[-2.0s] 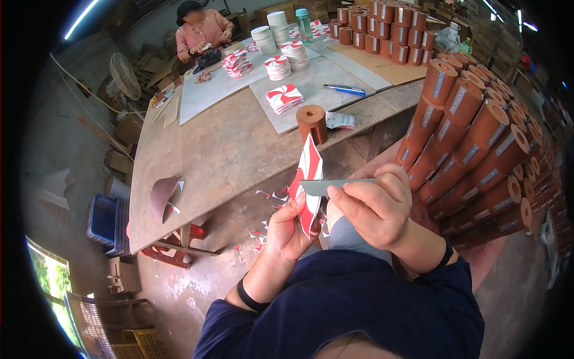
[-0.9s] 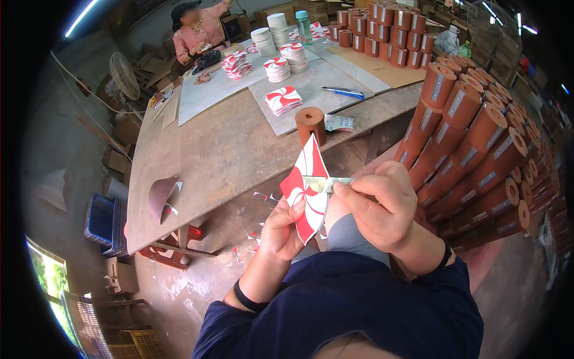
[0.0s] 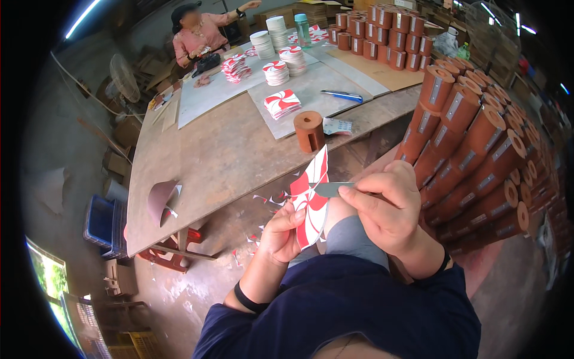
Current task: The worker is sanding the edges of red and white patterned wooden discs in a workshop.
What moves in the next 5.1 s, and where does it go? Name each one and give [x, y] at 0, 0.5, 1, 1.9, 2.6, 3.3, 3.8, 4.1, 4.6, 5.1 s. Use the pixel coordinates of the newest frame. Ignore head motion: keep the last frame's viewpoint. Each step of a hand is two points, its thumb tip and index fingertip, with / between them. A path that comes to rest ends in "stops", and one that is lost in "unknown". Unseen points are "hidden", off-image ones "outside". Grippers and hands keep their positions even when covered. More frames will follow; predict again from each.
red and white swirl-patterned disc: [310, 197] [313, 204] [313, 207] [310, 205] [310, 204] [310, 207] [311, 209] [312, 207] [314, 213] [317, 222]
flat grey metal blade: [335, 189] [335, 190] [335, 198] [343, 205] [343, 206] [338, 197] [342, 199] [341, 206] [340, 208] [336, 202]
left hand: [303, 208]/[312, 191] [308, 215]/[317, 194] [305, 215]/[312, 189] [294, 225]/[314, 192] [302, 214]/[317, 195] [305, 216]/[316, 192] [306, 217]/[319, 196] [303, 221]/[320, 197] [298, 228]/[319, 191] [306, 233]/[321, 194]
right hand: [355, 203]/[348, 191] [354, 203]/[347, 190] [359, 205]/[349, 198] [348, 218]/[343, 210] [350, 218]/[344, 210] [354, 209]/[347, 198] [353, 212]/[347, 201] [354, 219]/[347, 208] [355, 219]/[350, 209] [356, 213]/[350, 201]

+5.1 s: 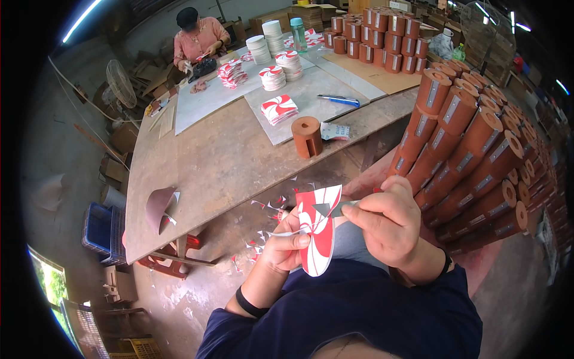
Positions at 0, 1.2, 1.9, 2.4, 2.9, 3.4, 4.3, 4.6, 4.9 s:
red and white swirl-patterned disc: [317, 228] [317, 215] [318, 219] [316, 229] [316, 232] [274, 202] [265, 233] [250, 221] [220, 183]
flat grey metal blade: [337, 209] [337, 202] [339, 206] [339, 210] [385, 178] [396, 172] [266, 211] [249, 201] [209, 175]
left hand: [307, 240]/[321, 201] [301, 212]/[317, 194] [302, 214]/[319, 193] [305, 225]/[317, 199] [305, 233]/[309, 203] [260, 211]/[256, 194] [266, 235]/[260, 232] [246, 224]/[244, 223] [214, 189]/[213, 191]
right hand: [357, 219]/[351, 208] [360, 209]/[352, 204] [357, 220]/[352, 208] [359, 220]/[352, 209] [383, 190]/[388, 183] [391, 181]/[394, 173] [267, 220]/[274, 215] [251, 207]/[257, 202] [278, 188]/[281, 186]

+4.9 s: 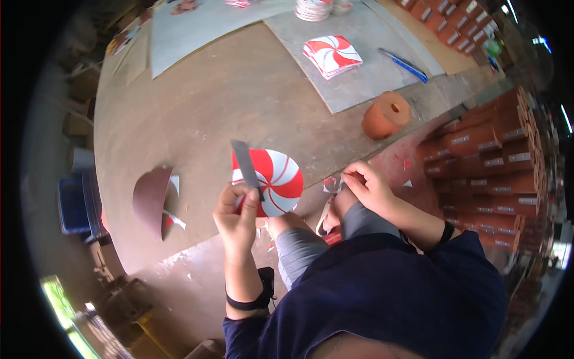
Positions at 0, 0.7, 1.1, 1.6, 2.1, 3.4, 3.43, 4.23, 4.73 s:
red and white swirl-patterned disc: [269, 182] [270, 161] [275, 163] [279, 164] [283, 166] [301, 165] stops
flat grey metal blade: [246, 168] hidden hidden hidden hidden [291, 145] stops
blue utility knife: [404, 66] [404, 66] [404, 66] [404, 66] [404, 66] [394, 68] [394, 67] [388, 89] [397, 77]
sandpaper scrap with blue print: [331, 185] [331, 185] [318, 166] [324, 161] [366, 178] [369, 107] [369, 107] [377, 109] [384, 95]
left hand: [260, 194]/[259, 195] [268, 149]/[274, 147] [220, 135]/[228, 130] [241, 140]/[248, 140] [274, 156]/[277, 158] [290, 163]/[292, 164] stops
right hand: [346, 183]/[347, 179] [324, 205]/[323, 204] [309, 176]/[312, 173] [315, 178]/[318, 176] [380, 200]/[382, 198] [401, 84]/[407, 75] [401, 82]/[406, 73] [383, 107]/[394, 102] [391, 89]/[398, 84]

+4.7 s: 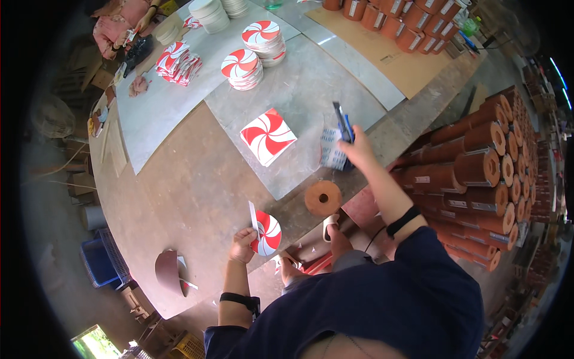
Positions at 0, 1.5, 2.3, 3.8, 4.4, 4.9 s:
red and white swirl-patterned disc: [265, 233] [260, 238] [258, 242] [245, 238] [247, 238] [249, 241]
sandpaper scrap with blue print: [333, 149] [329, 114] stops
red plastic stool with tan seat: [318, 266] [318, 266] [318, 266] [364, 260] [370, 260] [364, 257]
left hand: [255, 233]/[257, 231] [251, 236]/[254, 237] [247, 240]/[253, 240] [238, 232]/[244, 232] [238, 231]/[243, 232] [242, 234]/[247, 237]
right hand: [340, 141]/[349, 130] [347, 270]/[351, 269] [331, 243]/[335, 244] [349, 267]/[350, 270] [337, 265]/[339, 253] [324, 258]/[324, 253]

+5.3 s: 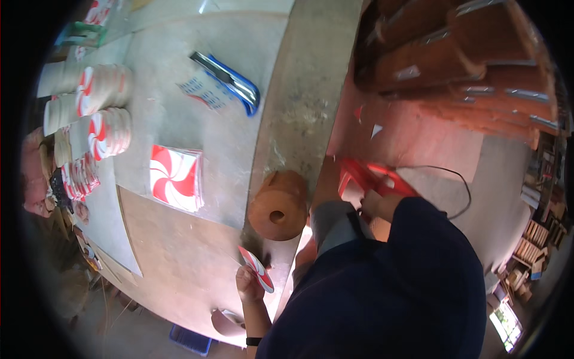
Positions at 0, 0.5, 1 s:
red and white swirl-patterned disc: [257, 269] [257, 253] [252, 246]
red plastic stool with tan seat: [377, 190] [395, 188] hidden
left hand: [245, 275]/[250, 269] [248, 260]/[253, 251] [251, 259]/[248, 256]
right hand: [362, 211]/[366, 206] [415, 208]/[415, 203] [407, 187]/[408, 183]

